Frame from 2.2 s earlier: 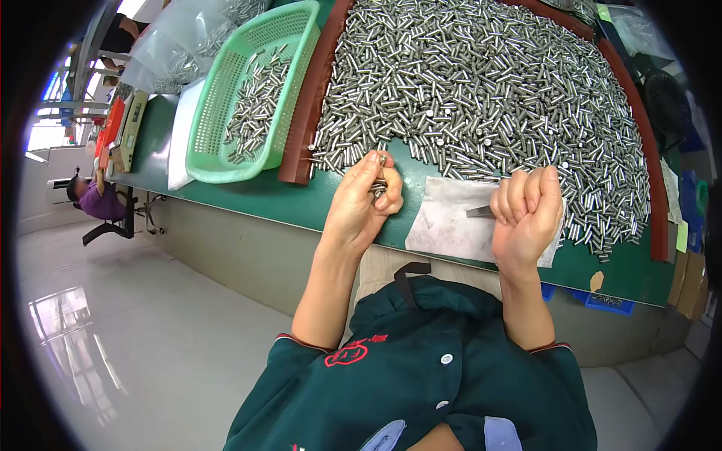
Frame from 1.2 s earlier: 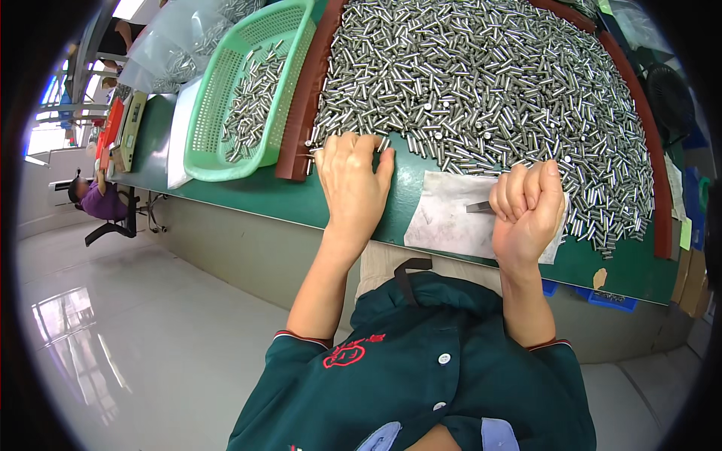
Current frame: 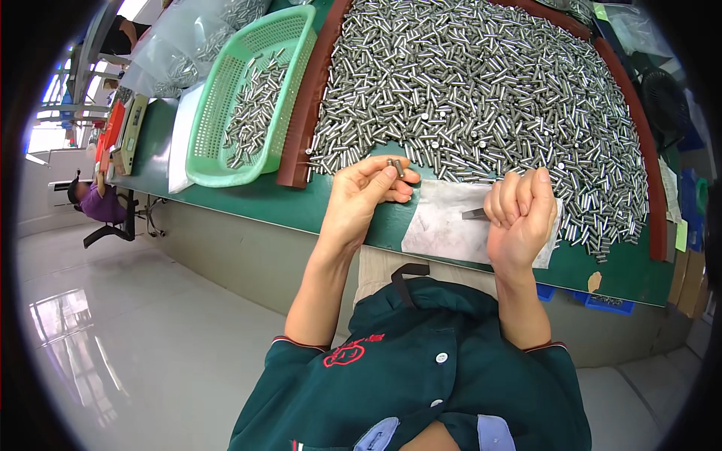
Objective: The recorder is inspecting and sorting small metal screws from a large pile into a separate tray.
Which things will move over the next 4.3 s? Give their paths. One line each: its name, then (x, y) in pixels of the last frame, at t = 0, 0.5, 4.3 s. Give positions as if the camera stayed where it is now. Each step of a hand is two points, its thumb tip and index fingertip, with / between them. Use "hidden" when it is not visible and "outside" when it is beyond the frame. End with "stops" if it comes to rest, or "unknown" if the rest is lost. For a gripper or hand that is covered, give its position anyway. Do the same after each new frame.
handful of small metal screws: (396, 168) (381, 163) (369, 169)
left hand: (391, 167)/(404, 164) (369, 161)/(393, 156) (391, 159)/(386, 161)

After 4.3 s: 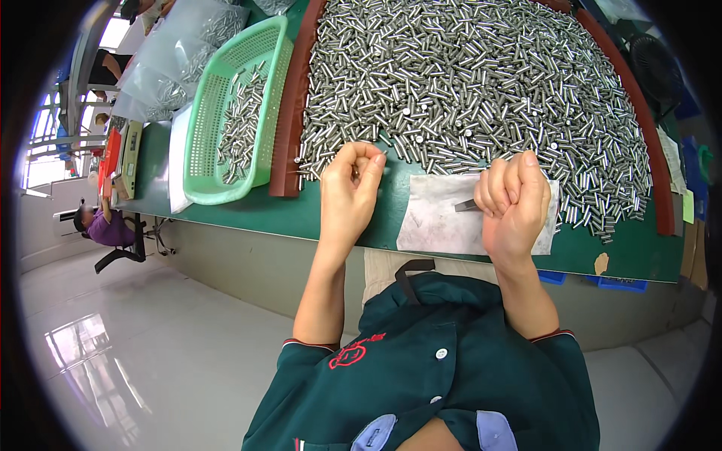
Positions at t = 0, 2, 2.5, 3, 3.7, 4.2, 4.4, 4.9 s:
left hand: (378, 157)/(374, 160) (354, 165)/(357, 155) (370, 159)/(376, 158) (347, 161)/(359, 159) (381, 157)/(377, 160) (368, 157)/(384, 151) (362, 146)/(377, 155) (395, 162)/(385, 158)

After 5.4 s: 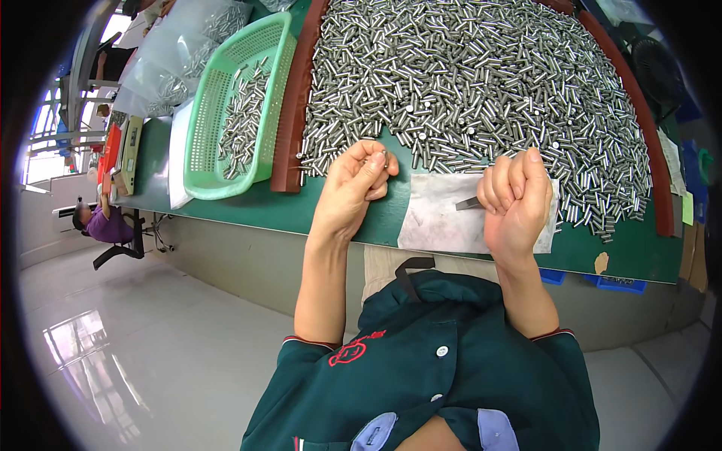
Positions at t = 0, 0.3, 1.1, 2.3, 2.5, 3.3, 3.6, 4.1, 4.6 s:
flat metal scraper blade: (468, 204) (469, 203) (469, 203) (468, 203) (467, 202) (470, 203) (471, 203) (505, 204) (505, 204)
handful of small metal screws: hidden hidden hidden hidden (326, 178) (359, 177) (446, 198) (473, 201) (472, 201)
left hand: (378, 153)/(384, 155) (369, 143)/(385, 152) (363, 151)/(371, 147) (335, 179)/(323, 178) (331, 184)/(323, 177) (355, 178)/(367, 169) (437, 205)/(434, 195) (461, 203)/(463, 199) (459, 201)/(462, 196)

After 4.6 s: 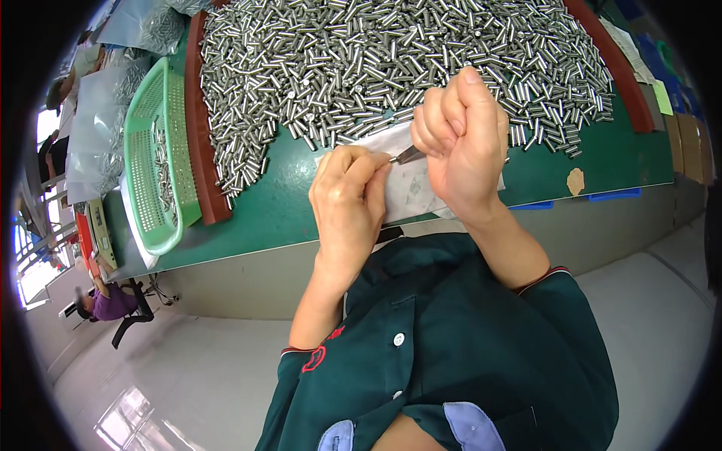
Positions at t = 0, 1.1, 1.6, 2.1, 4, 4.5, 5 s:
handful of small metal screws: (391, 160) (386, 165) (285, 184) (287, 170) (278, 161) stops
left hand: (377, 166)/(377, 160) (379, 170)/(376, 163) (269, 164)/(292, 169) (303, 156)/(298, 153) (293, 151)/(288, 148) (280, 151)/(287, 141) (298, 139)/(290, 145)

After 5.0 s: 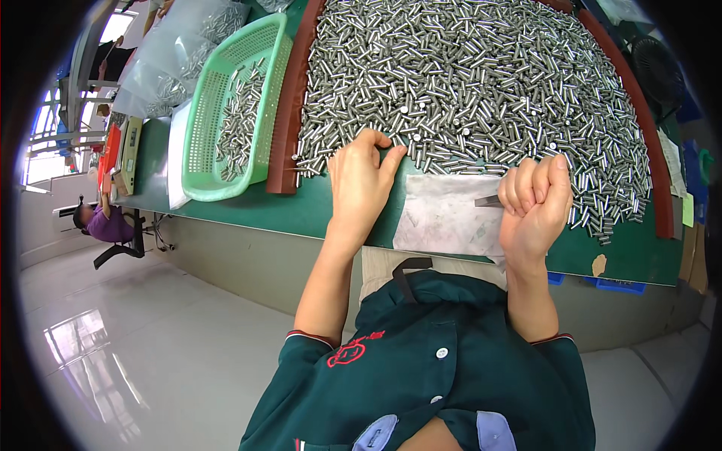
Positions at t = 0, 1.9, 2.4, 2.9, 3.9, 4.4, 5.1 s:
left hand: (393, 151)/(382, 153) (390, 151)/(387, 152) (380, 149)/(387, 143) (374, 141)/(388, 138) (392, 152)/(387, 147) (383, 151)/(391, 144) (395, 146)/(394, 140)

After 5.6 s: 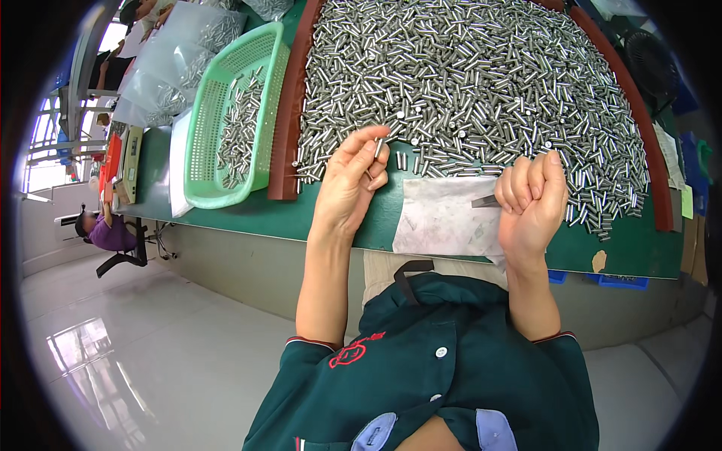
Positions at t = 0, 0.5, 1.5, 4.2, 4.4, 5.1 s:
handful of small metal screws: (372, 161) (365, 169) (357, 185) hidden hidden hidden
left hand: (374, 143)/(382, 135) (358, 139)/(364, 146) (374, 171)/(386, 156) (209, 126)/(204, 120) (318, 158)/(313, 156) (353, 178)/(345, 180)

